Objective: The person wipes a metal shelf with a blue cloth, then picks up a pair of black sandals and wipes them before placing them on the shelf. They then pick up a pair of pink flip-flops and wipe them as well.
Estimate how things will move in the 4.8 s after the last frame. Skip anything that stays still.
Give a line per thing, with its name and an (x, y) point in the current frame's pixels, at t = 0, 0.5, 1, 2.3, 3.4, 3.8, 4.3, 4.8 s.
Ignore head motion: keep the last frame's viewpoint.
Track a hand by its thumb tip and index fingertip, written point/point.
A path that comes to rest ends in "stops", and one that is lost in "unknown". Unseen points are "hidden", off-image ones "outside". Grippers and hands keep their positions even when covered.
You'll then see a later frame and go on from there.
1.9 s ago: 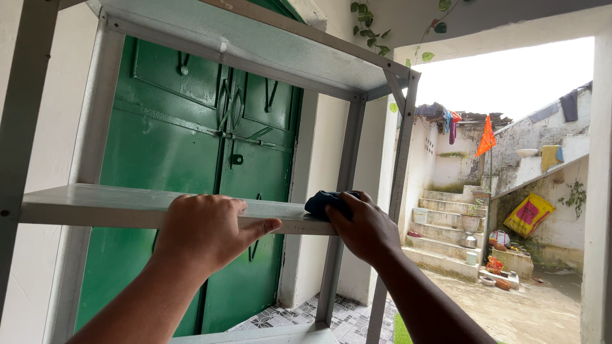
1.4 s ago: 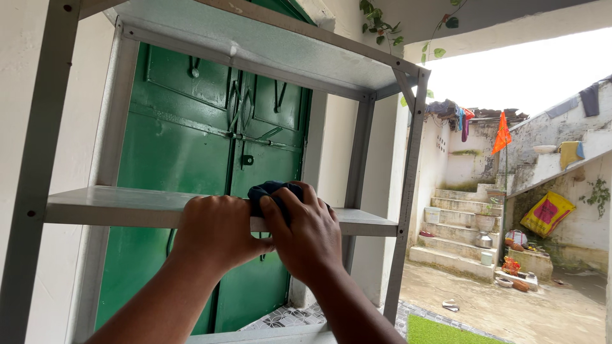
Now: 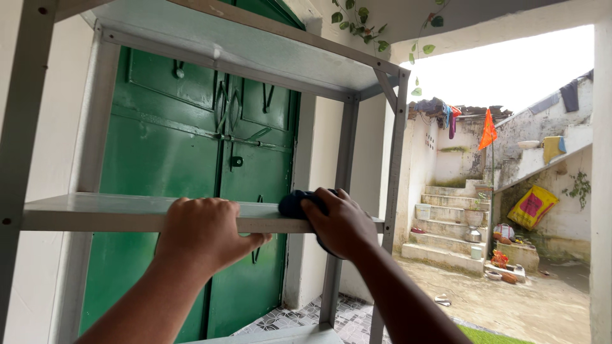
blue cloth: (304, 205) (242, 197) (246, 198) (252, 188) (229, 188) (212, 193) (190, 187) hidden
left hand: (269, 243)/(224, 237) (275, 251)/(218, 245) (242, 182)/(217, 208) (243, 189)/(221, 187) (248, 175)/(221, 179) (181, 187)/(152, 181) (165, 172)/(138, 172) (165, 174)/(157, 172)
right hand: (304, 203)/(313, 206) (259, 223)/(239, 205) (243, 214)/(247, 204) (225, 204)/(234, 191) (210, 224)/(209, 208) (207, 208)/(215, 196) (175, 203)/(191, 183) (143, 214)/(139, 204)

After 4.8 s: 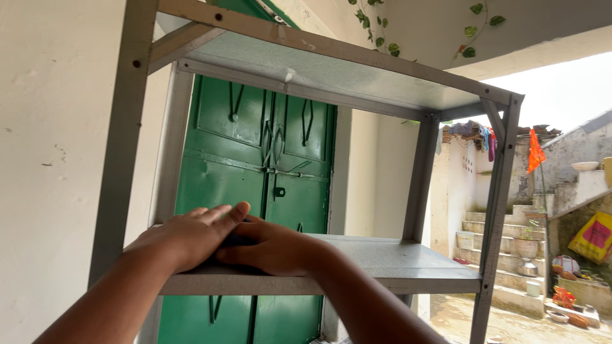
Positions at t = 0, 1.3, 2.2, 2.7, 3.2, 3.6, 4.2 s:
blue cloth: hidden (319, 235) (382, 236) (347, 244) (369, 241) (374, 300) outside
left hand: (242, 211)/(225, 206) (329, 248)/(280, 261) (349, 237)/(307, 263) (334, 242)/(309, 267) (347, 285)/(331, 246) (340, 314)/(347, 245) outside
right hand: (223, 254)/(214, 242) (326, 249)/(322, 230) (380, 247)/(384, 233) (337, 271)/(338, 249) (364, 267)/(367, 238) outside/(374, 316) outside

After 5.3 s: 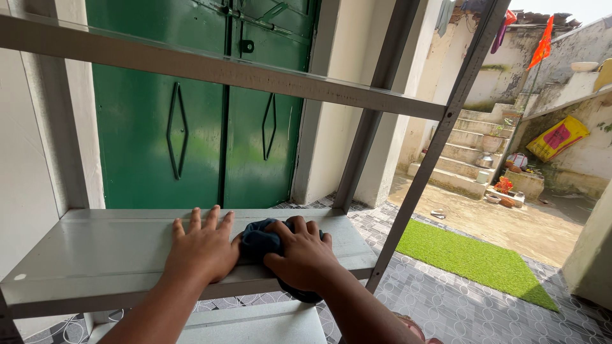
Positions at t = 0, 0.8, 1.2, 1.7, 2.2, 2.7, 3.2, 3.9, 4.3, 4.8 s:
blue cloth: (268, 243) (294, 205) (249, 230) (328, 216) (259, 213) (314, 207) (289, 238) outside outside outside
left hand: (243, 235)/(229, 211) (262, 223)/(233, 201) (253, 214)/(228, 197) (263, 225)/(238, 207) (257, 213)/(231, 195) (268, 220)/(237, 212) (274, 248)/(257, 234) outside outside outside
right hand: (270, 263)/(269, 229) (282, 220)/(293, 196) (230, 258)/(231, 236) (318, 223)/(327, 208) (221, 242)/(222, 214) (305, 217)/(314, 201) (285, 257)/(289, 237) outside outside outside

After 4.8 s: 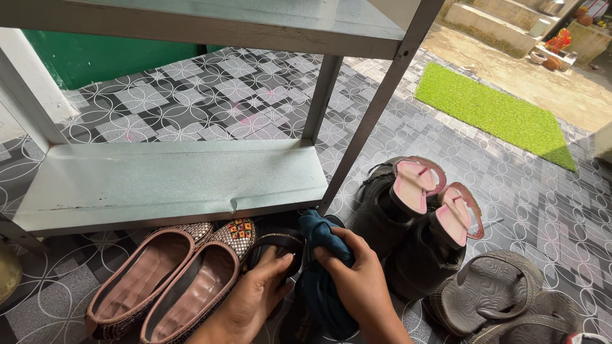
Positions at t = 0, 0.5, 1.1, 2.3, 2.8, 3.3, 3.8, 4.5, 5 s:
blue cloth: (323, 258) (324, 252) (275, 256) (311, 251) (275, 246) (248, 254) (302, 247) (274, 262) (280, 256)
black toe-ring sandal: (273, 268) (261, 285) hidden outside (156, 302) (170, 298) (173, 313) (169, 314) (200, 308)
left hand: (285, 256)/(296, 247) (265, 232)/(275, 243) (208, 253)/(258, 251) (249, 246)/(280, 254) (281, 274)/(282, 250) (264, 291)/(274, 272) (246, 255)/(259, 242) (254, 258)/(221, 265) (216, 319)/(209, 253)
right hand: (317, 252)/(327, 234) (318, 238)/(324, 224) (271, 276)/(270, 240) (310, 251)/(313, 227) (302, 281)/(273, 239) (286, 288)/(255, 258) (313, 265)/(296, 237) (290, 299)/(267, 261) (298, 290)/(274, 250)

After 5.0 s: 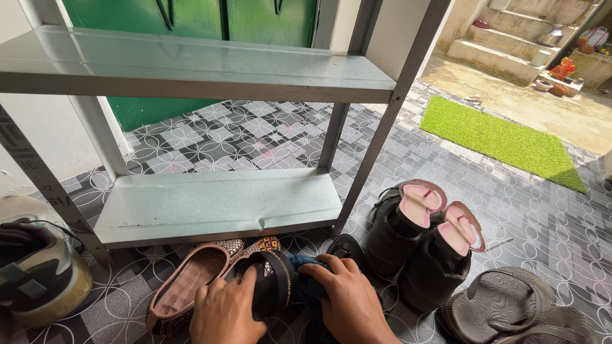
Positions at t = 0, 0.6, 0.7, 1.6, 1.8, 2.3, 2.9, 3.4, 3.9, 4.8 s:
blue cloth: (308, 269) (330, 245) (317, 255) (341, 253) (350, 255) (352, 256) (331, 277) (311, 270) (309, 291) (330, 325)
black toe-ring sandal: (268, 284) (307, 280) (297, 283) (293, 277) (297, 275) (275, 244) (289, 265) (299, 296) (320, 271) (331, 271)
left hand: (254, 325)/(247, 269) (278, 317)/(284, 256) (272, 317)/(279, 254) (279, 313)/(272, 254) (275, 313)/(273, 259) (265, 286)/(239, 246) (294, 292)/(266, 259) (294, 293)/(274, 268) (304, 318)/(290, 277) (300, 300)/(299, 282)
right hand: (324, 300)/(303, 264) (348, 279)/(331, 243) (337, 289)/(318, 256) (358, 278)/(334, 250) (370, 277)/(347, 249) (358, 252)/(353, 227) (330, 272)/(323, 251) (327, 281)/(312, 252) (331, 305)/(308, 282) (358, 329)/(330, 318)

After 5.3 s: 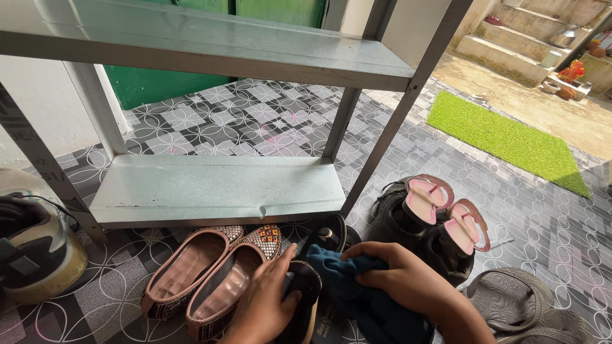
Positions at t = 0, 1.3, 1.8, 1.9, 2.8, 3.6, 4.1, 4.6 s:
blue cloth: (356, 289) (344, 278) (349, 263) (336, 273) (353, 260) (303, 305) (299, 318) (299, 313)
black toe-ring sandal: (302, 298) (298, 228) (303, 208) (302, 226) (286, 259) (263, 265) stops
left hand: (297, 296)/(292, 244) (281, 242)/(298, 244) (292, 250)/(301, 253) (294, 254)/(304, 254) (295, 247)/(276, 243) (282, 260)/(274, 260) (286, 265)/(273, 259) (296, 270)/(274, 256)
right hand: (360, 282)/(343, 264) (345, 252)/(337, 231) (346, 249)/(342, 225) (336, 256)/(328, 228) (358, 250)/(349, 228) (305, 315)/(286, 290) (323, 326)/(292, 312) (327, 314)/(298, 311)

